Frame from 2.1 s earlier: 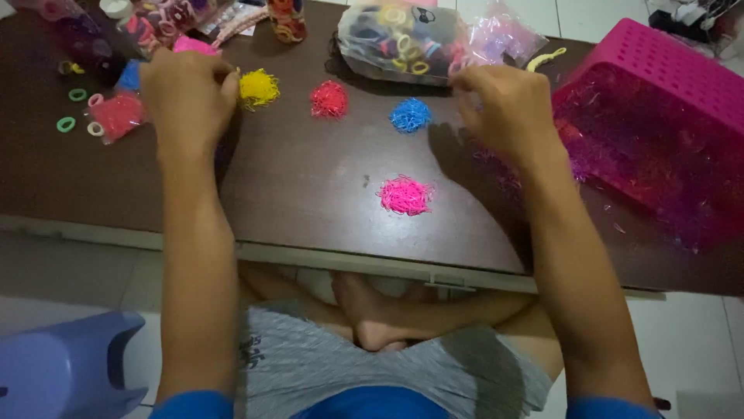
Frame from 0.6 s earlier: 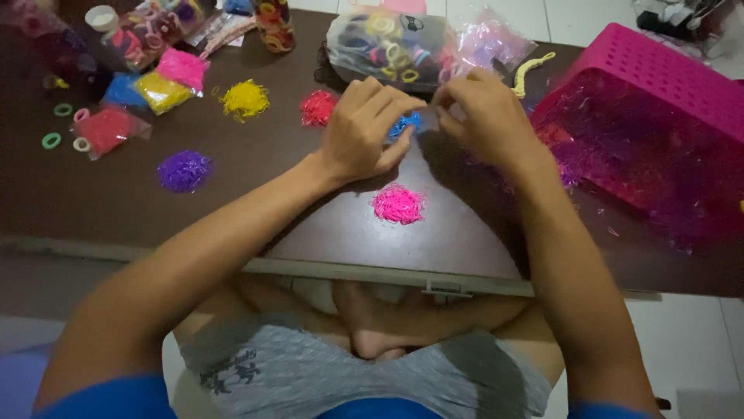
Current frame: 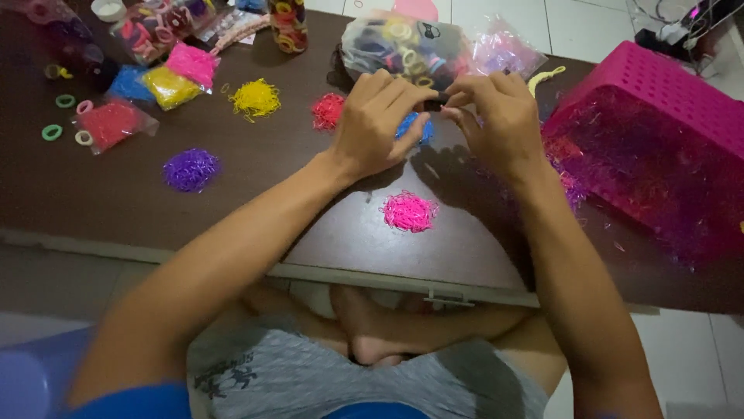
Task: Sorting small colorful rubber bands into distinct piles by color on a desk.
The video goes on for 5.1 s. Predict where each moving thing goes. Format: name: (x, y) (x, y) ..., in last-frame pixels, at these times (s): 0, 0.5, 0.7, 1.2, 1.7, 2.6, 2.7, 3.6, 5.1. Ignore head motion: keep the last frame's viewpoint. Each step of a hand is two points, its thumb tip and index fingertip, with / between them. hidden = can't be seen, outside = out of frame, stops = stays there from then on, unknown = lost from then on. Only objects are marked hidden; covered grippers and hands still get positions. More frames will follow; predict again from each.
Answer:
left hand: (426, 112)/(435, 92) (399, 85)/(403, 66) (398, 82)/(401, 68) (398, 84)/(402, 69) (408, 94)/(412, 80) (320, 73)/(317, 66) (313, 80)/(308, 69) (343, 56)/(322, 59) (344, 61)/(327, 63)
right hand: (448, 107)/(453, 87) (488, 121)/(481, 115) (486, 119)/(475, 119) (489, 153)/(474, 146) (473, 128)/(468, 118) (466, 102)/(465, 89) (488, 94)/(480, 62) (504, 112)/(490, 98) (515, 149)/(502, 144)

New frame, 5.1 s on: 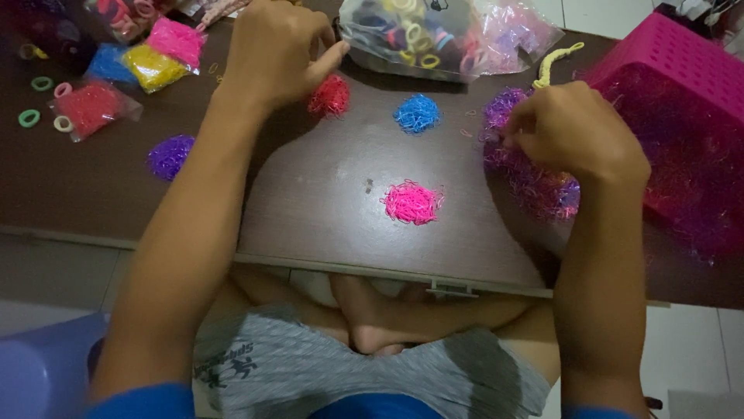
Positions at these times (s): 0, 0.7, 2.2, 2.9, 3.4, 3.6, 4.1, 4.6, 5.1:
right hand: (525, 143)/(511, 136) (494, 130)/(498, 119) (492, 143)/(480, 121) (481, 137)/(476, 126) (490, 140)/(471, 133) (490, 145)/(472, 135) (487, 129)/(472, 105) (480, 125)/(468, 121) (484, 146)/(469, 136)

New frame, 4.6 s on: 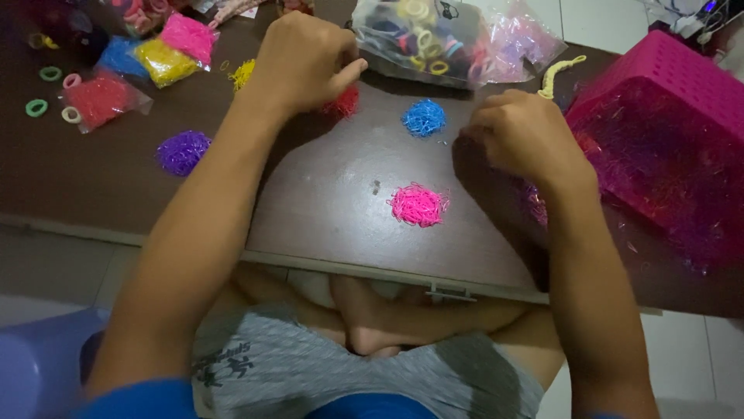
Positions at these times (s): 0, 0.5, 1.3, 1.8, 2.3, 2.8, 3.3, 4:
small pink rubber band: hidden hidden hidden hidden hidden hidden (478, 152) (440, 181)
right hand: (485, 131)/(473, 127) (488, 151)/(474, 142) (525, 134)/(497, 121) (495, 164)/(484, 146) (511, 140)/(502, 126) (511, 165)/(499, 155) (493, 163)/(490, 149) (457, 179)/(443, 166)

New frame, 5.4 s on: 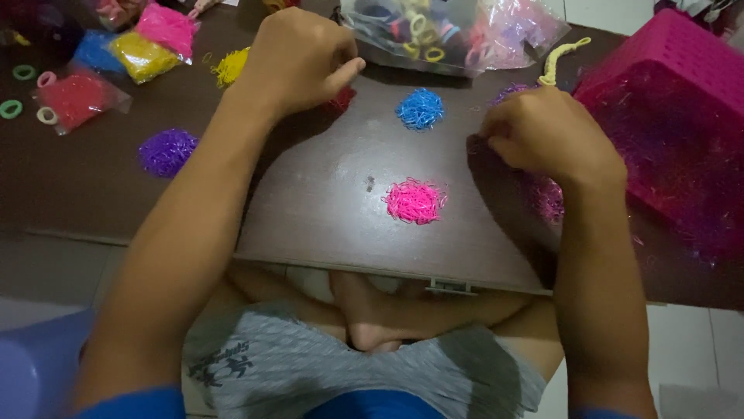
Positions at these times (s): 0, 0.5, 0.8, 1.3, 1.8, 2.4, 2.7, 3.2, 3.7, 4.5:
small purple rubber band: hidden (486, 127) (458, 123) (448, 117) (192, 110) (147, 140) hidden hidden hidden hidden
left hand: (354, 59)/(344, 54) (378, 76)/(375, 75) (443, 140)/(435, 114) (441, 117)/(427, 117) (188, 112)/(185, 111) (140, 141)/(148, 136) (210, 150)/(172, 114) (215, 162)/(200, 142) (396, 139)/(407, 100) (472, 136)/(478, 109)
right hand: (507, 142)/(488, 131) (500, 131)/(498, 114) (459, 134)/(472, 123) (456, 124)/(467, 117) (480, 103)/(483, 101) (473, 102)/(482, 105) (483, 96)/(486, 96) (527, 107)/(511, 99) (531, 120)/(519, 105) (535, 120)/(532, 119)

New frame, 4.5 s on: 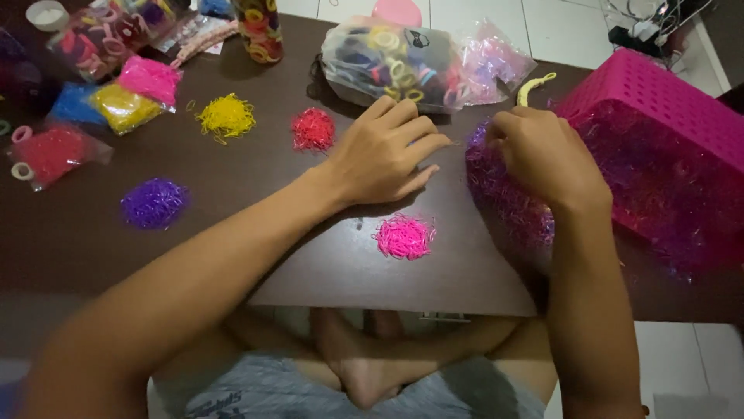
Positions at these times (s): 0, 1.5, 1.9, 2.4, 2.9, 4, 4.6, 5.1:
small yellow rubber band: hidden (428, 132) (219, 71) (195, 93) (220, 106) hidden hidden hidden
left hand: (440, 161)/(443, 136) (415, 130)/(410, 128) (210, 99)/(205, 77) (169, 78)/(153, 67) (195, 75)/(189, 72) (395, 107)/(376, 104) (394, 114)/(377, 110) (392, 115)/(376, 110)
right hand: (500, 143)/(498, 141) (447, 134)/(448, 129) (452, 133)/(456, 129) (453, 141)/(455, 129) (453, 145)/(457, 134) (505, 144)/(494, 135) (486, 146)/(480, 146) (462, 167)/(452, 155)

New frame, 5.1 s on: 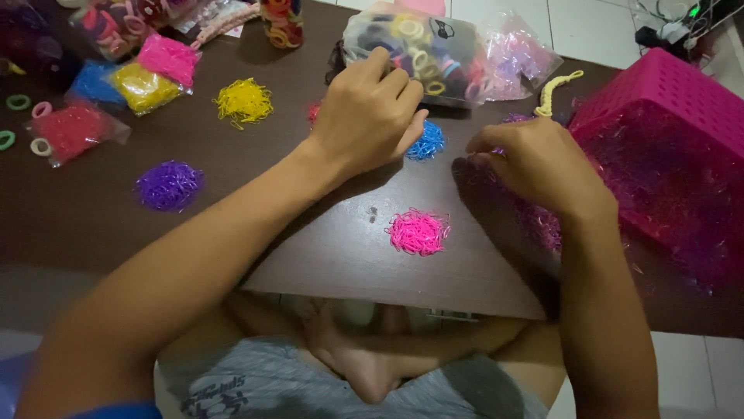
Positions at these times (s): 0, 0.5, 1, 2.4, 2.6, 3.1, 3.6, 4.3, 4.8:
left hand: (421, 104)/(406, 98) (420, 110)/(407, 103) (420, 113)/(409, 101) (418, 116)/(406, 103) stops
right hand: (487, 162)/(477, 149) (492, 164)/(484, 149) (514, 141)/(503, 132) (502, 159)/(508, 148) (489, 168)/(488, 159) (498, 166)/(485, 158) (489, 165)/(474, 156) (483, 180)/(474, 170) (502, 175)/(488, 163)

